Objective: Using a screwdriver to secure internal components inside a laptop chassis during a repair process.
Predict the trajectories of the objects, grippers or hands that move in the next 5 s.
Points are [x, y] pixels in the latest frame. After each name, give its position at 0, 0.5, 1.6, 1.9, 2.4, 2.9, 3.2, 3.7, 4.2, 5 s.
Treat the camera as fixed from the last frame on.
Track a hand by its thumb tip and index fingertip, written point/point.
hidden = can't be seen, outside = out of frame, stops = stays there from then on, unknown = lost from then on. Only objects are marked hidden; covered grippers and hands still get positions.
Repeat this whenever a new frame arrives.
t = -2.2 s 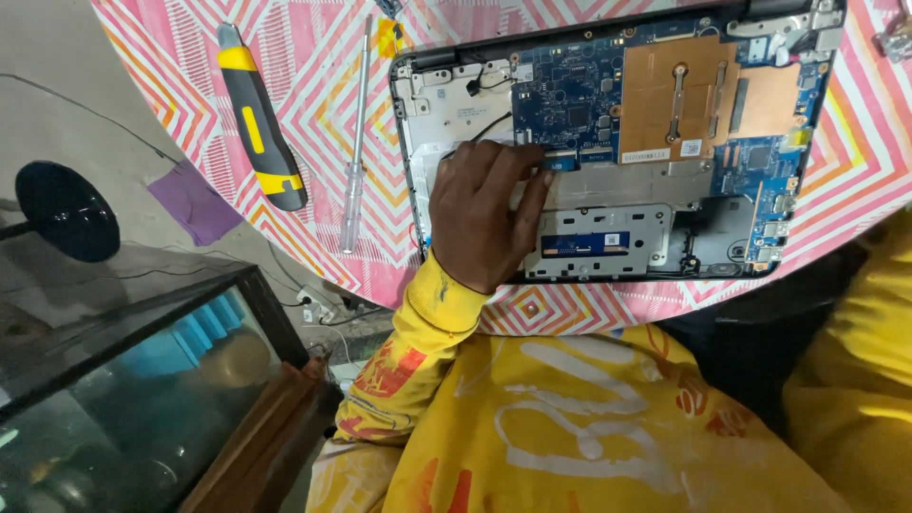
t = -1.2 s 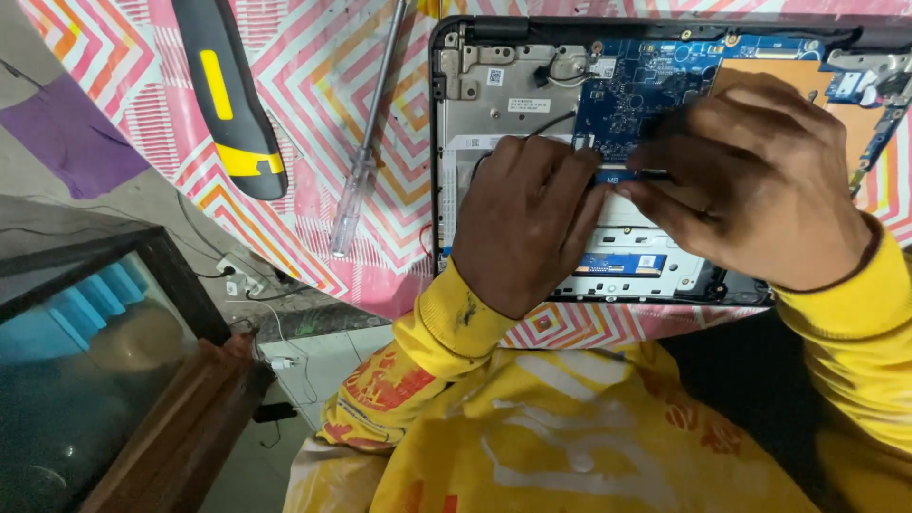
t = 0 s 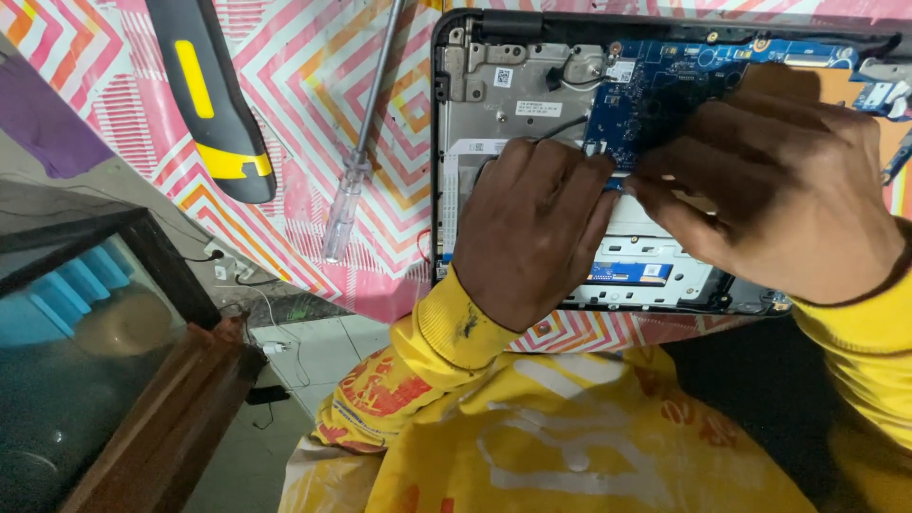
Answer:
left hand: [615, 183]/[602, 166] [619, 184]/[604, 163] [614, 206]/[606, 195] [625, 203]/[626, 169] [645, 206]/[641, 181] [675, 224]/[662, 178] [680, 251]/[666, 193] [678, 228]/[652, 198] [662, 229]/[643, 192] [667, 231]/[649, 198]
right hand: [638, 179]/[661, 177] [659, 192]/[676, 174] [657, 198]/[670, 190] [824, 196]/[835, 174] [867, 185]/[868, 187] [870, 178]/[863, 184] [871, 178]/[862, 177] [892, 166]/[889, 175] [899, 167]/[894, 172] outside

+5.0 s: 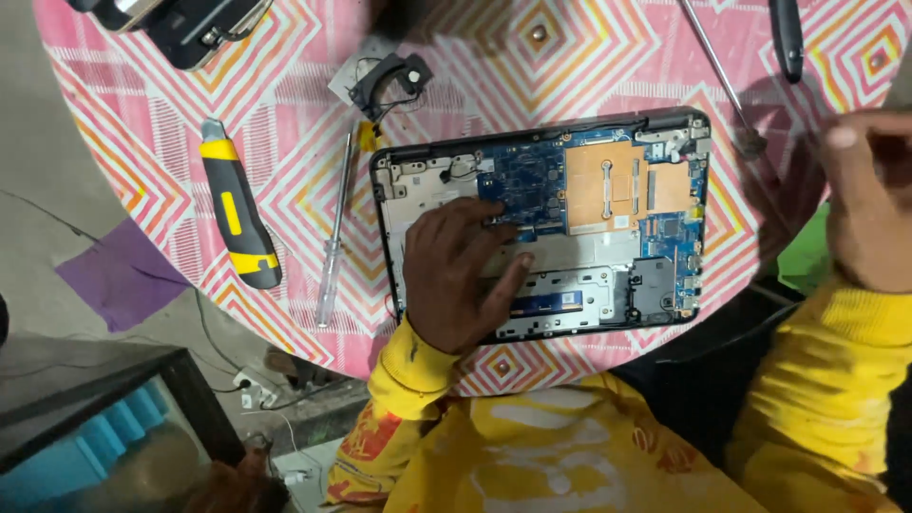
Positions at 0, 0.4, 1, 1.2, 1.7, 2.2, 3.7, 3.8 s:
long screwdriver with blue handle and magnet on the shaft: [710, 57] [700, 53] [750, 160] [770, 203] [699, 169] [690, 173] [798, 143] [798, 142]
left hand: [526, 252]/[512, 234] [530, 257]/[516, 237] [535, 258]/[523, 224] [535, 256]/[525, 224] [530, 251]/[520, 218] [528, 253]/[519, 220] [727, 209]/[751, 165] [728, 217]/[748, 172]
right hand: [832, 129]/[829, 132] [697, 76]/[734, 74] unknown

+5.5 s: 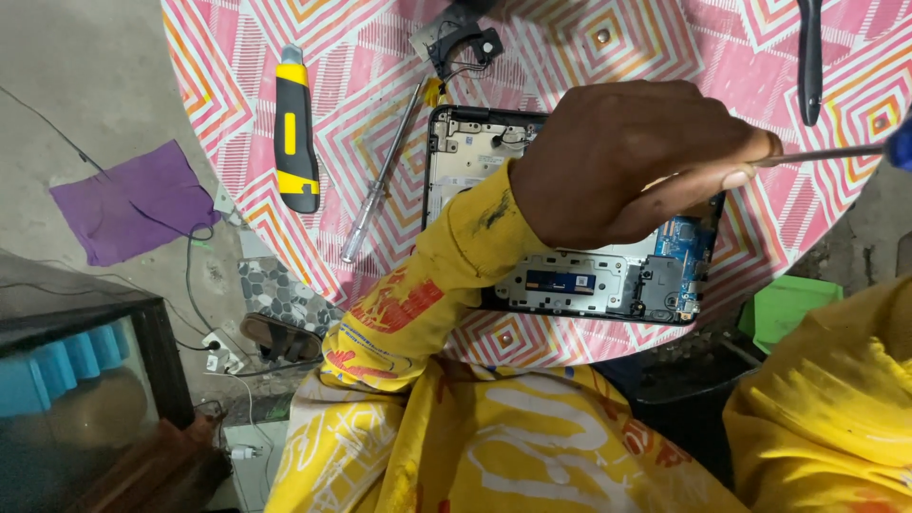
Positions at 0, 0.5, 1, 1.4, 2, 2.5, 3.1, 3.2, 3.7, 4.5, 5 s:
long screwdriver with blue handle and magnet on the shaft: [805, 157] [801, 173] [832, 129] [828, 147] [784, 144] [781, 144] [777, 152] stops
left hand: [740, 170]/[770, 158] [736, 185]/[769, 164] [625, 184]/[657, 145] [629, 173]/[650, 163] [623, 182]/[645, 167] [626, 183]/[655, 174] [596, 133]/[610, 131] [599, 129]/[611, 128] [582, 153]/[615, 143] [618, 167]/[622, 164] [615, 171]/[609, 159]

